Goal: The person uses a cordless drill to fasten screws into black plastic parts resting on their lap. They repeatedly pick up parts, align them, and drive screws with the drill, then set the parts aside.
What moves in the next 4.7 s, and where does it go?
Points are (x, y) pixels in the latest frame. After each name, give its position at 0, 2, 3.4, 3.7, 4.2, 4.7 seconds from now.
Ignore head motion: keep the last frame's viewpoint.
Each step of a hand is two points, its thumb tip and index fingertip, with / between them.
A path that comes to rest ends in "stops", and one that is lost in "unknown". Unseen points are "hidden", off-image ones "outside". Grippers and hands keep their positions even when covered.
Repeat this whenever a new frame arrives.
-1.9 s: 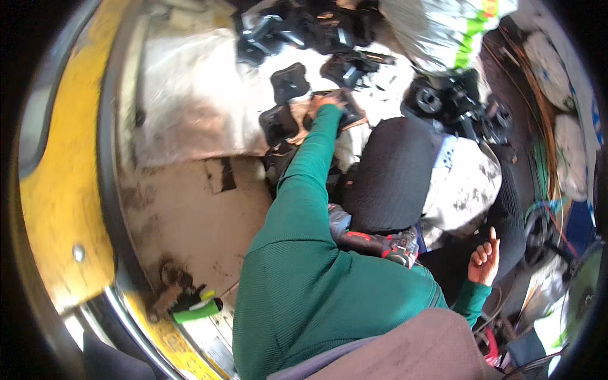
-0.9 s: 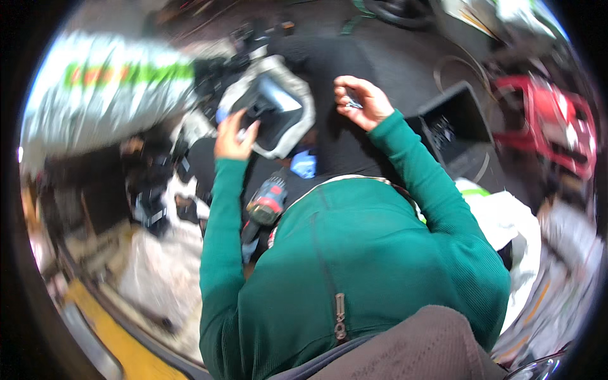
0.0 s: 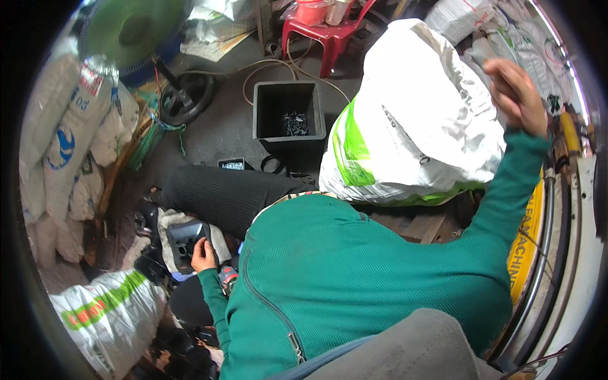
blue and red cordless drill: (228, 279) (228, 279) (204, 307) (196, 291) (194, 291) (202, 291)
handful of small screws: hidden hidden (202, 218) (202, 226) (202, 231) (203, 234)
left hand: (206, 242)/(203, 238) (181, 270)/(176, 267) (221, 302)/(208, 298) (214, 283)/(186, 284) (211, 285)/(190, 287) (217, 289)/(199, 291)
right hand: (499, 68)/(482, 68) (182, 215)/(186, 217) (191, 214)/(185, 225) (188, 220)/(183, 235) (188, 228)/(188, 242) (190, 231)/(185, 240)

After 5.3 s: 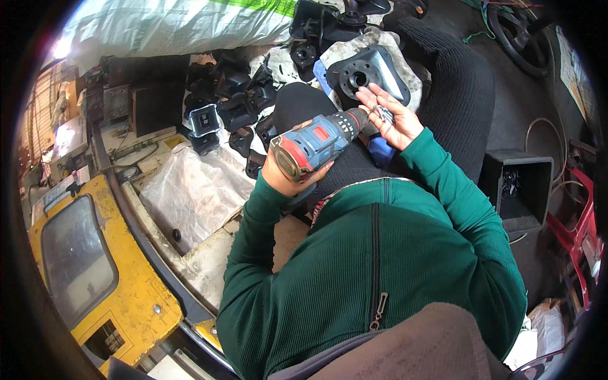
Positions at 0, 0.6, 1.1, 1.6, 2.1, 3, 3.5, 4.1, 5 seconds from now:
blue and red cordless drill: (315, 143) (319, 155) (316, 150) (287, 118) (298, 95) (288, 81) (298, 76) (304, 77) (304, 81)
left hand: (329, 164)/(315, 134) (321, 173)/(318, 135) (320, 165)/(321, 133) (304, 136)/(288, 113) (306, 114)/(293, 93) (301, 101)/(291, 81) (305, 98)/(295, 72) (309, 100)/(300, 73) (315, 101)/(301, 85)
right hand: (382, 96)/(369, 86) (374, 101)/(361, 93) (369, 98)/(358, 92) (394, 80)/(386, 81) (370, 75)/(376, 85) (363, 75)/(368, 83) (372, 92)/(379, 95) (375, 90)/(382, 93) (376, 87)/(383, 91)

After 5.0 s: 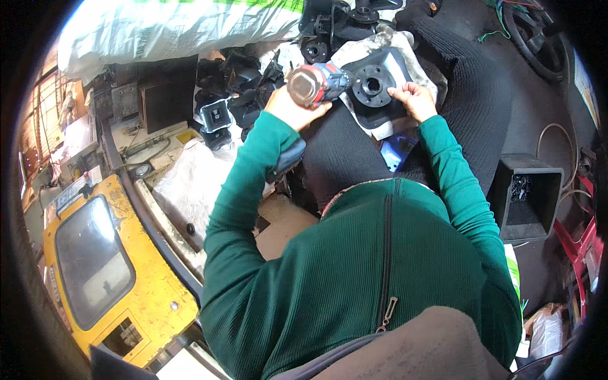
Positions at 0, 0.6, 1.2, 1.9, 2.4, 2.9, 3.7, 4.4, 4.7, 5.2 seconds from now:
black plastic horn-shaped housing: (376, 84) (380, 79) (380, 79) (381, 81) (381, 77) stops
blue and red cordless drill: (316, 85) (343, 137) (345, 137) (334, 121) (350, 95) (374, 106) (332, 135) (331, 147) (342, 154) (339, 91)
handful of small screws: hidden (413, 117) (413, 120) hidden hidden hidden (415, 126) (418, 148) (415, 139) hidden
left hand: (327, 108)/(313, 90) (350, 162)/(340, 136) (356, 161)/(354, 130) (343, 144)/(337, 116) (349, 121)/(339, 95) (358, 129)/(358, 109) (345, 166)/(331, 124) (337, 179)/(336, 148) (339, 178)/(345, 144) (341, 120)/(337, 94)
right hand: (389, 90)/(397, 93) (415, 105)/(402, 90) (413, 104)/(395, 94) (408, 95)/(400, 95) (390, 89)/(392, 94) (393, 90)/(393, 95) (419, 105)/(403, 95) (408, 129)/(397, 137) (407, 114)/(395, 119) (397, 80)/(397, 83)

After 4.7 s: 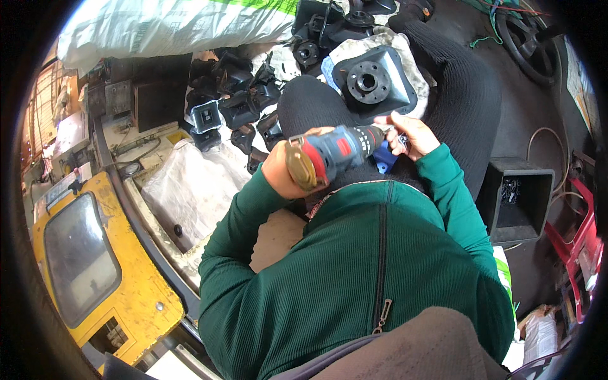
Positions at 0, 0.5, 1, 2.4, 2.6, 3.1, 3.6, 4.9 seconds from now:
black plastic horn-shaped housing: (374, 82) (374, 77) (378, 76) (381, 71) (377, 70) (375, 81) stops
blue and red cordless drill: (329, 154) (328, 91) (327, 81) (347, 93) (350, 91) (329, 128) (338, 131) (334, 158)
handful of small screws: (403, 141) hidden hidden hidden hidden (415, 108) (411, 113) (378, 126)
left hand: (326, 179)/(332, 144) (329, 121)/(325, 95) (333, 109)/(326, 92) (342, 117)/(343, 98) (347, 113)/(339, 92) (340, 160)/(326, 118) (346, 162)/(338, 127) (330, 178)/(326, 135)
right hand: (396, 116)/(383, 121) (386, 83)/(386, 86) (385, 85)/(386, 86) (382, 86)/(387, 96) (383, 82)/(383, 90) (417, 95)/(403, 80) (414, 104)/(396, 80) (376, 105)/(359, 107)

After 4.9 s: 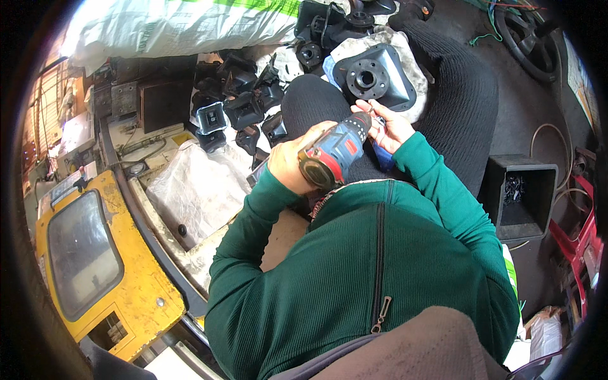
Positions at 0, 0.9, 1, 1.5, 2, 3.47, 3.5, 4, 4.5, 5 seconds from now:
blue and red cordless drill: (334, 152) (322, 103) (323, 110) (327, 112) (337, 124) (320, 74) (322, 74) (330, 70) (334, 76) (306, 157)
handful of small screws: (379, 122) hidden hidden hidden (408, 103) hidden hidden hidden hidden hidden
left hand: (331, 172)/(326, 130) (326, 124)/(321, 106) (325, 128)/(319, 110) (325, 131)/(319, 113) (350, 154)/(341, 118) (331, 97)/(320, 76) (332, 95)/(322, 74) (333, 88)/(331, 71) (331, 96)/(332, 74) (310, 183)/(306, 149)
right hand: (377, 101)/(360, 103) (381, 78)/(384, 87) (380, 78)/(384, 88) (379, 80)/(384, 90) (413, 89)/(401, 79) (376, 82)/(378, 91) (376, 82)/(378, 92) (374, 84)/(380, 94) (375, 86)/(385, 98) (371, 75)/(374, 84)

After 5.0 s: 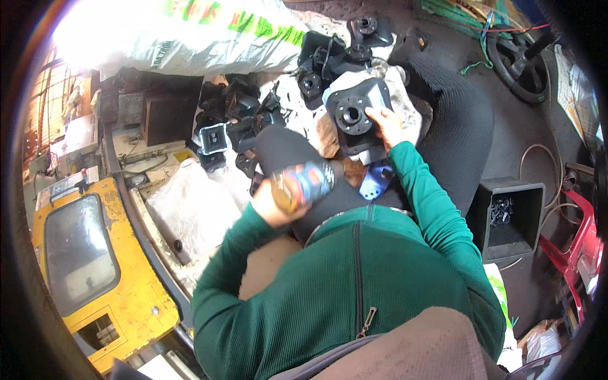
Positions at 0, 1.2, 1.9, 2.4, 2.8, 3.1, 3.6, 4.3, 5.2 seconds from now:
blue stool covered with stained white cloth: (375, 109) (375, 109) (375, 109) (359, 127) (334, 131) (289, 117) (234, 112) (360, 134) (380, 105)
left hand: (307, 208)/(305, 177) (272, 225)/(278, 207) (333, 96)/(333, 69) (327, 118)/(329, 107) (291, 125)/(297, 118) (236, 126)/(233, 118) (168, 155)/(175, 142) (298, 120)/(317, 121) (390, 126)/(385, 115)
right hand: (365, 109)/(368, 117) (286, 49)/(282, 52) (243, 75)/(247, 81) (237, 120)/(241, 125) (241, 118)/(244, 125) (239, 153)/(239, 157) (364, 158)/(357, 160) (423, 84)/(429, 83) (458, 47)/(458, 55)

